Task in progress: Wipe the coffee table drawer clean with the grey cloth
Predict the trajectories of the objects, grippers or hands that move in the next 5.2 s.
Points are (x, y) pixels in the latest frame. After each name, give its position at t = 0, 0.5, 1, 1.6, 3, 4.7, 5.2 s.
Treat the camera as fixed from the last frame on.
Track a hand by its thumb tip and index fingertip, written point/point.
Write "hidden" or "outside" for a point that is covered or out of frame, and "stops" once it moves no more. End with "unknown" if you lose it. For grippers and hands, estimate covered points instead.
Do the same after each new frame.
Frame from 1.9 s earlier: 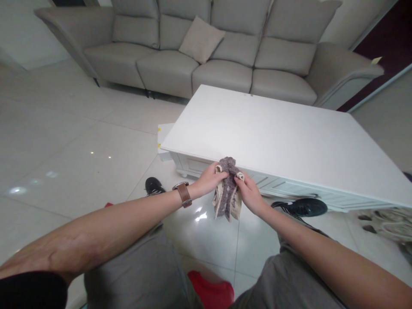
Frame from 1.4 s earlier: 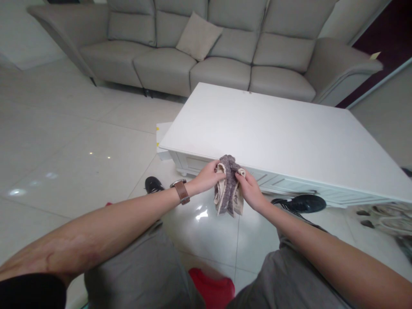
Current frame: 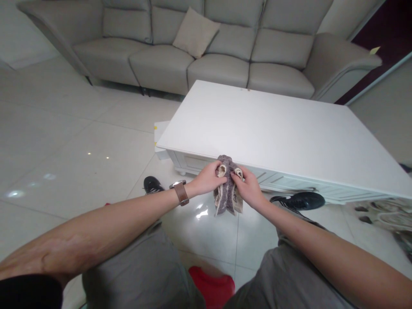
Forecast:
grey patterned cloth: (227, 185) (225, 183) (223, 179) (226, 184) (187, 198) (155, 136) (144, 135)
white-fronted wooden drawer: (200, 164) (200, 164) (200, 164) (200, 164) (214, 170) (218, 179) (219, 181)
left hand: (226, 179)/(229, 171) (235, 186)/(232, 168) (225, 183)/(226, 172) (221, 187)/(231, 173) (177, 205)/(183, 201) (141, 139)/(147, 126) (149, 140)/(142, 131)
right hand: (232, 173)/(227, 169) (231, 176)/(228, 164) (227, 181)/(223, 166) (231, 189)/(228, 186) (220, 182)/(221, 173) (231, 195)/(231, 194) (231, 200)/(232, 199)

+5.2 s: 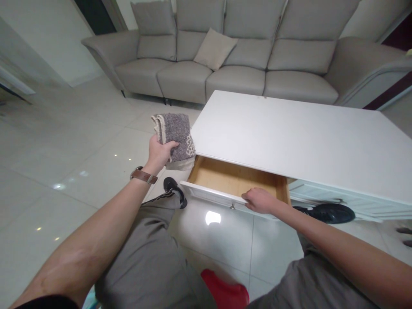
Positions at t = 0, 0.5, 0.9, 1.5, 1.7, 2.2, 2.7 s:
grey patterned cloth: (175, 139) (177, 141) (177, 142) (180, 144) (181, 144) (182, 144) (199, 166)
white-fronted wooden drawer: (237, 184) (237, 185) (237, 185) (236, 190) (235, 192) (234, 195) (235, 196)
left hand: (179, 143)/(173, 136) (180, 144)/(175, 137) (178, 146)/(174, 139) (181, 148)/(178, 140) (182, 148)/(179, 142) (180, 149)/(177, 144) (197, 178)/(198, 172)
right hand: (248, 204)/(248, 203) (248, 206)/(246, 205) (250, 207)/(247, 207) (249, 221)/(245, 221) (248, 229)/(245, 229) (248, 236)/(245, 235) (249, 236)/(244, 234)

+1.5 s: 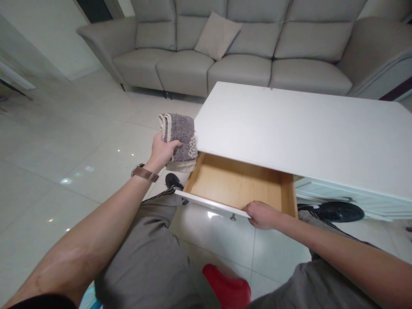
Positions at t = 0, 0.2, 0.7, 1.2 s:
grey patterned cloth: (180, 139) (181, 139) (182, 139) (201, 163)
left hand: (181, 143)/(177, 135) (183, 144)/(179, 137) (180, 144)/(177, 140) (198, 175)/(200, 169)
right hand: (252, 220)/(248, 219) (252, 228)/(248, 228) (252, 235)/(248, 234) (252, 235)/(247, 232)

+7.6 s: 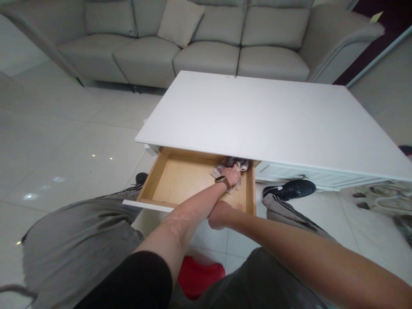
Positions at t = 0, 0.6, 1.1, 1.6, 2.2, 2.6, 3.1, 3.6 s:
grey patterned cloth: (232, 169) (225, 167) (190, 170) (203, 174) (201, 171) (181, 167) (232, 178) (220, 180)
left hand: (240, 171)/(237, 166) (227, 174)/(227, 168) (195, 182)/(192, 169) (216, 192)/(216, 170) (212, 183)/(212, 167) (188, 176)/(183, 159) (241, 194)/(239, 171) (225, 199)/(231, 178)

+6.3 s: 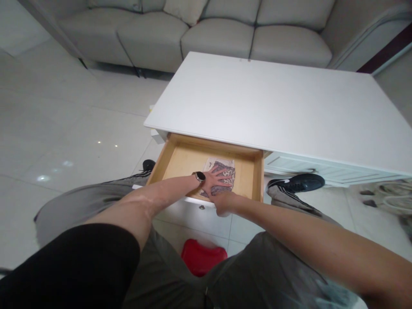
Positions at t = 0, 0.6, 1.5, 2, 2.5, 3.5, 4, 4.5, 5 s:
grey patterned cloth: (220, 177) (182, 169) (197, 159) (243, 167) (239, 184) (184, 159) (179, 172) (192, 170) (232, 181)
left hand: (211, 195)/(226, 186) (168, 187)/(187, 172) (196, 176)/(208, 156) (242, 184)/(257, 167) (234, 200)/(251, 195) (173, 174)/(191, 160) (167, 182)/(186, 178) (185, 181)/(202, 173) (237, 189)/(242, 190)

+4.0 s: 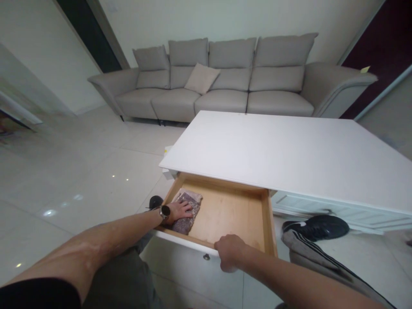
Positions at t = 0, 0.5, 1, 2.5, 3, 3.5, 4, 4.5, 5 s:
grey patterned cloth: (185, 211) (199, 209) (240, 223) (248, 224) (248, 206) (211, 195) (193, 202) (174, 188) (177, 187)
white-fronted wooden drawer: (216, 215) (217, 215) (210, 217) hidden (207, 218) (215, 215) (221, 216) (217, 214) (216, 213)
left hand: (172, 223)/(192, 217) (190, 221)/(208, 212) (247, 233)/(253, 234) (245, 241)/(261, 234) (249, 216)/(260, 204) (205, 203)/(217, 193) (190, 207)/(199, 201) (169, 198)/(178, 184) (176, 205)/(185, 188)
right hand: (228, 268)/(220, 254) (229, 268)/(221, 253) (229, 268)/(212, 251) unknown

